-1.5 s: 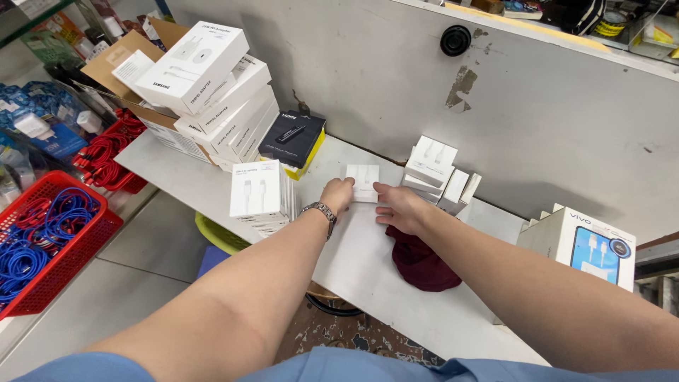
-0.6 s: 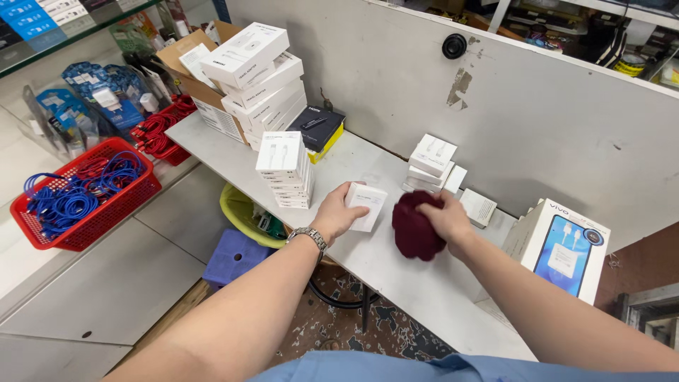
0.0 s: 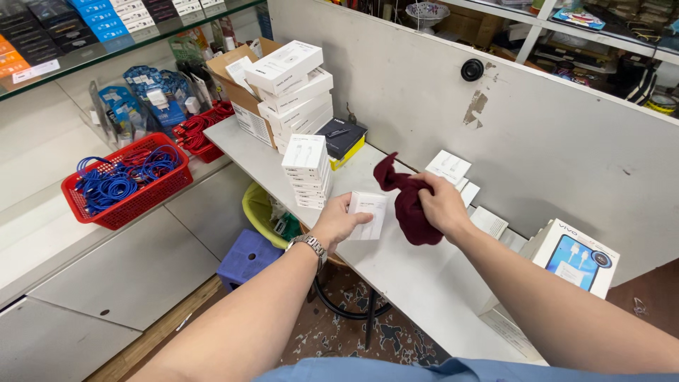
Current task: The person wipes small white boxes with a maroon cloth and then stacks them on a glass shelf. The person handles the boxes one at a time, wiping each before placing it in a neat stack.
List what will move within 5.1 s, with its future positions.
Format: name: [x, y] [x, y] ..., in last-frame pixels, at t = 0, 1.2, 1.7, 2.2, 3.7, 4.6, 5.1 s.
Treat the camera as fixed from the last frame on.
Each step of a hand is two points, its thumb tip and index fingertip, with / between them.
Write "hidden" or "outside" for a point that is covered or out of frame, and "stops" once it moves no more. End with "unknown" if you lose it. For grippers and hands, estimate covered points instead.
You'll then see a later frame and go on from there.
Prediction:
maroon cloth: [414, 207] [397, 197] [406, 235] [406, 235] [406, 235] [395, 212] [389, 205]
small white cable box: [367, 215] [357, 178] [363, 192] [314, 141] [303, 145] stops
small white cable box: [449, 168] [449, 168] [449, 168] [449, 168] [410, 159] [374, 192] [362, 193]
left hand: [372, 219]/[373, 205] [332, 166]/[349, 171] [348, 169]/[350, 185] [281, 133]/[275, 138] [404, 159]/[387, 157] [380, 183]/[380, 188] [364, 199]/[365, 196]
right hand: [418, 192]/[403, 181] [387, 179]/[394, 166] [385, 185]/[383, 192] [318, 137]/[333, 134] [423, 190]/[422, 190] [394, 186]/[397, 181] [384, 171]/[381, 178]

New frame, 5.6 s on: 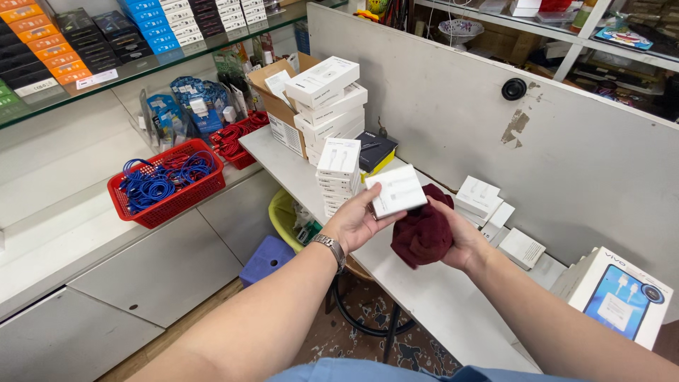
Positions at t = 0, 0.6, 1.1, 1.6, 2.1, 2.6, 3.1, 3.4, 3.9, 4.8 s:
maroon cloth: [422, 231] [425, 223] [449, 262] [440, 263] [440, 263] [440, 263] [440, 263] [440, 263] hidden hidden
small white cable box: [396, 191] [389, 222] [403, 213] [375, 143] [340, 143] [346, 141] [325, 128] [250, 171] outside outside
stack of white cable boxes: [338, 176] [338, 176] [338, 176] [338, 176] [338, 176] [345, 161] [329, 150] [265, 187] [67, 275] outside
left hand: [375, 183]/[387, 184] [388, 227]/[376, 202] [397, 204]/[390, 195] [334, 143]/[319, 131] [320, 145]/[327, 160] [329, 133]/[343, 146] [312, 133]/[318, 144] [245, 173]/[264, 179] [38, 263]/[81, 260] outside
right hand: [429, 197]/[414, 205] [424, 190]/[418, 197] [431, 217]/[437, 218] [385, 154]/[389, 147] [349, 151]/[364, 149] [354, 145]/[347, 163] [338, 132]/[332, 150] [270, 166]/[267, 183] [75, 247]/[87, 264] outside

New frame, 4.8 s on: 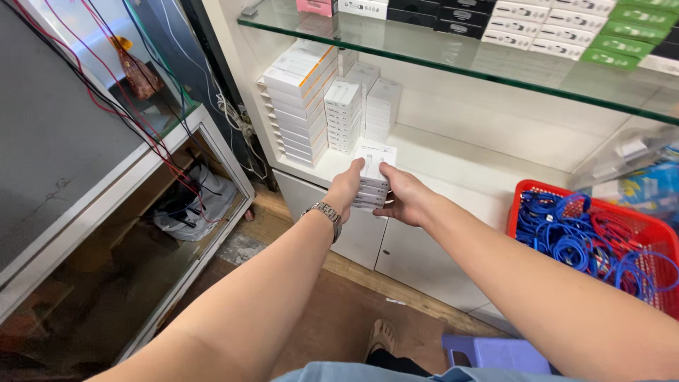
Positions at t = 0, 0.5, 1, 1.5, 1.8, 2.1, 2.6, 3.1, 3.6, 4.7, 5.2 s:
small white cable box: [376, 161] [358, 116] [346, 105] stops
stack of white cable boxes: [372, 179] [359, 139] [352, 116] [346, 130] stops
bunch of plain white boxes: [384, 99] [384, 99] [384, 99] [384, 99] [384, 99] [374, 92] [370, 91] [366, 68] [347, 63] [330, 58] [330, 58]
bunch of plain white boxes: [380, 120] [380, 120] [380, 120] [380, 120] [380, 120] [380, 120] [380, 120] [380, 120] [380, 120] [371, 108] [361, 79]
left hand: [360, 160]/[359, 176] [352, 132]/[352, 150] [345, 120]/[352, 130] [348, 114]/[335, 112] [363, 98]/[371, 103] [361, 88]/[368, 89] [360, 89]/[365, 90] [368, 88]/[360, 82] [356, 75]/[361, 75] [365, 103]/[373, 110] [355, 91]/[351, 78]
right hand: [383, 163]/[372, 175] [368, 137]/[362, 147] [359, 123]/[349, 131] [379, 109]/[381, 118] [382, 102]/[381, 108] [377, 91]/[376, 100] [371, 85]/[376, 92] [375, 71]/[375, 74] [364, 70]/[365, 77] [376, 106]/[381, 114] [383, 78]/[393, 78]

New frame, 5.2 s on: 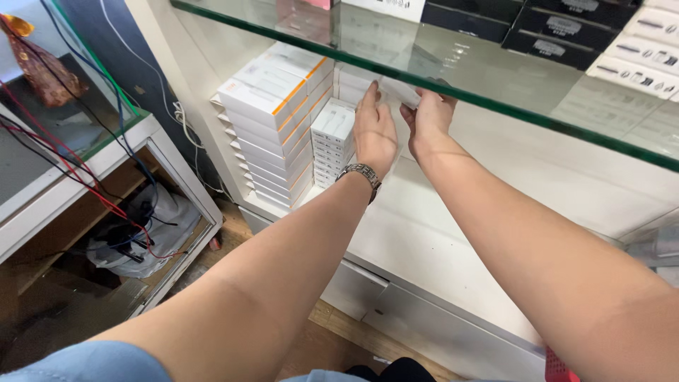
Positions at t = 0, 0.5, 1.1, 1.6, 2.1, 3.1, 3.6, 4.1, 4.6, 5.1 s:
small white cable box: [374, 152] [374, 152] [374, 152] [374, 152] [378, 145] [396, 102] [395, 98] [409, 101] hidden hidden
stack of white cable boxes: [369, 183] [369, 183] [369, 183] [369, 183] [373, 163] [393, 121] [392, 114] [400, 129] stops
bunch of plain white boxes: [398, 91] [371, 70] [371, 35] [371, 35] [371, 35] [371, 35] [371, 35] [371, 35] hidden hidden
left hand: [379, 105]/[372, 81] [382, 89]/[372, 67] [377, 119]/[383, 120] [359, 139]/[366, 140] [357, 148]/[353, 161] [377, 106]/[380, 120] [382, 101]/[392, 109] [414, 151]/[413, 158] [531, 193]/[514, 191] outside
right hand: [424, 83]/[436, 81] [388, 75]/[389, 65] [425, 121]/[421, 121] [416, 146]/[415, 153] [378, 152]/[384, 173] [396, 110]/[388, 123] [402, 100]/[385, 119] [462, 140]/[445, 166] [546, 193]/[532, 181] outside

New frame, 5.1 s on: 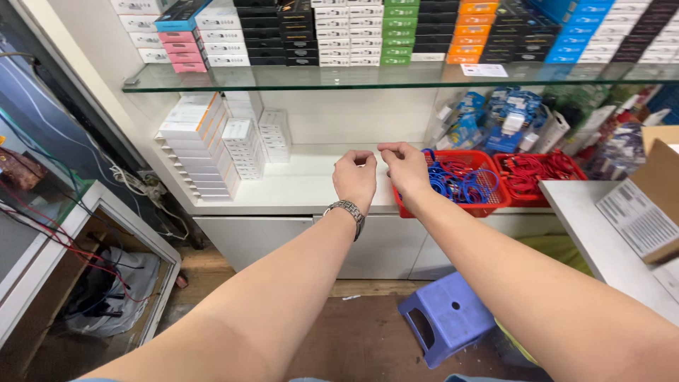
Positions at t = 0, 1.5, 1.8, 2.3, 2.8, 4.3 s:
left hand: [370, 156]/[369, 156] outside outside outside outside outside
right hand: [384, 152]/[380, 148] outside outside outside outside outside

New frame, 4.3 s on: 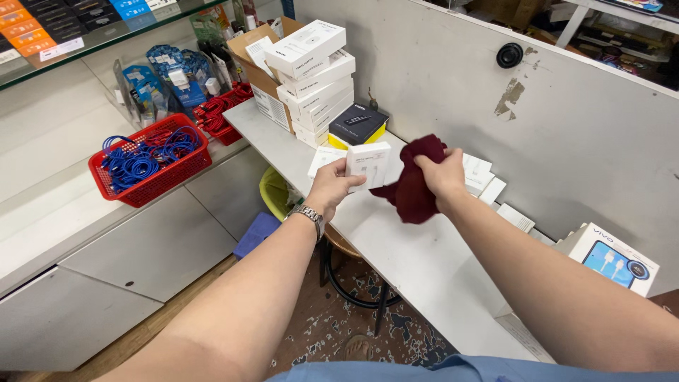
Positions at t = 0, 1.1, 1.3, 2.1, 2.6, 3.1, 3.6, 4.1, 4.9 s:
maroon cloth: [418, 183] [394, 189] [394, 189] [394, 189] [394, 189] hidden hidden hidden hidden
small white cable box: [368, 166] [329, 155] [332, 145] [240, 176] [46, 267] outside outside outside outside
short stack of white boxes: [327, 162] [329, 175] [335, 156] [247, 181] [82, 268] outside outside outside outside
left hand: [365, 178]/[363, 162] [327, 160]/[329, 166] [329, 155]/[323, 142] [254, 186]/[231, 171] [51, 262]/[85, 272] outside outside outside outside
right hand: [412, 157]/[436, 154] [336, 168]/[337, 173] [339, 164]/[339, 156] [265, 183]/[256, 160] [81, 259]/[98, 253] outside outside outside outside

